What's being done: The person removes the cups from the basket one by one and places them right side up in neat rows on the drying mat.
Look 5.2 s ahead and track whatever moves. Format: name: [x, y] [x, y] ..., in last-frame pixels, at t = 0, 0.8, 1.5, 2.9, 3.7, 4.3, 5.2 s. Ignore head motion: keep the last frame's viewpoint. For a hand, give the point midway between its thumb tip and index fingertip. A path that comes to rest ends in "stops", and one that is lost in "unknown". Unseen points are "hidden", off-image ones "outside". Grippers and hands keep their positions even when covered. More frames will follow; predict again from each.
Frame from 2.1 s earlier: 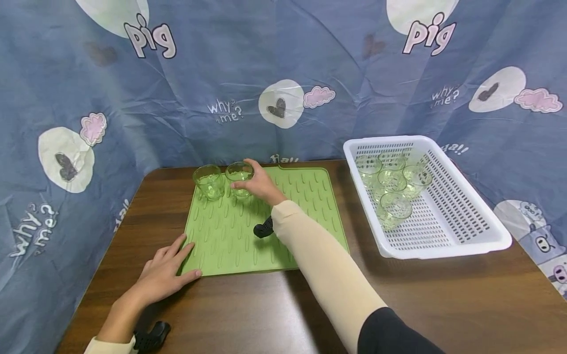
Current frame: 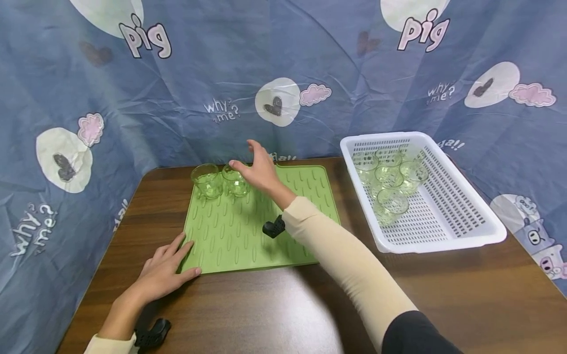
right hand: [232, 150] [242, 154] [264, 171] [392, 170] [395, 193] [391, 198] [381, 201]

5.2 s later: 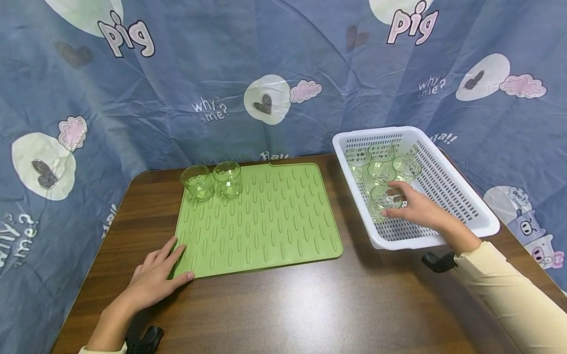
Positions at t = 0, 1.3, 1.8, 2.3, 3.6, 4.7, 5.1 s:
green glass cup: [384, 203] [382, 204] [384, 199] [398, 187] [371, 171] [309, 169] [292, 162]
right hand: [375, 198] [367, 203] [371, 195] [386, 184] [359, 168] [297, 165] [280, 156]

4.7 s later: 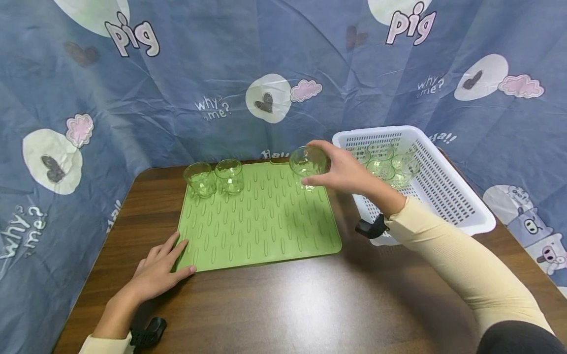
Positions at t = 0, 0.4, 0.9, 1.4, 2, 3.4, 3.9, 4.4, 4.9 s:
green glass cup: [308, 166] [292, 160] [279, 160] [266, 166] [262, 171] stops
right hand: [297, 162] [281, 153] [268, 154] [257, 157] [252, 163] [249, 165] [255, 154] [273, 149] [283, 163]

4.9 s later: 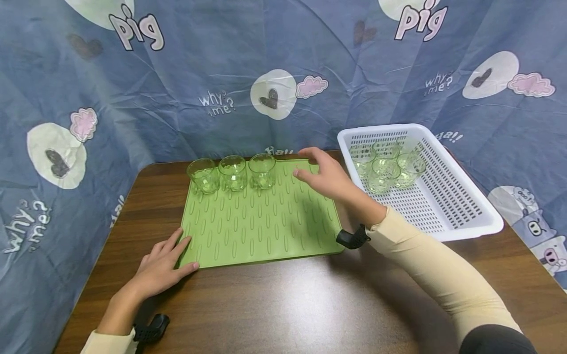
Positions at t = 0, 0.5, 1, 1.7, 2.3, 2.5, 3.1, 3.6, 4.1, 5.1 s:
right hand: [288, 161] [304, 158] [335, 152] [375, 151] [378, 153] [379, 154] [380, 155] [387, 153] [398, 154] [399, 161]

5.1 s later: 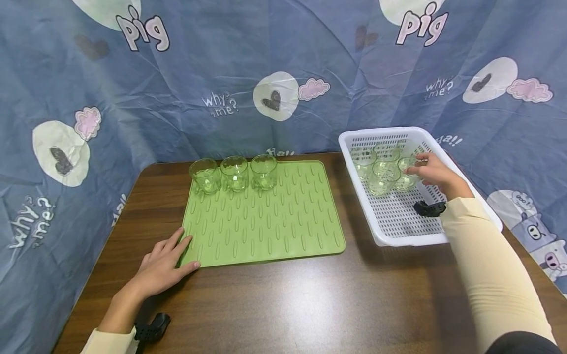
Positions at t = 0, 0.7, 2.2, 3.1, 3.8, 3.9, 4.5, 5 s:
green glass cup: [408, 172] [409, 172] [421, 147] [404, 132] [360, 135] [352, 138] [329, 140] [316, 141]
right hand: [400, 163] [398, 166] [412, 138] [394, 121] [345, 125] [337, 130] [315, 132] [304, 131]

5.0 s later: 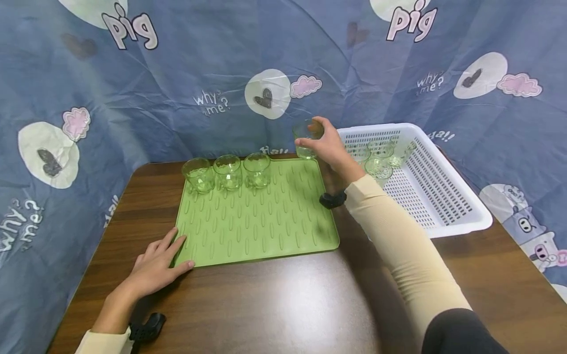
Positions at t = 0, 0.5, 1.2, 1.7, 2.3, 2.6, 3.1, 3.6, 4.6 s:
green glass cup: [307, 139] [298, 148] [292, 163] stops
right hand: [296, 129] [285, 138] [282, 152] [282, 157] [281, 157] [281, 157] [279, 157] [280, 157] [304, 135]

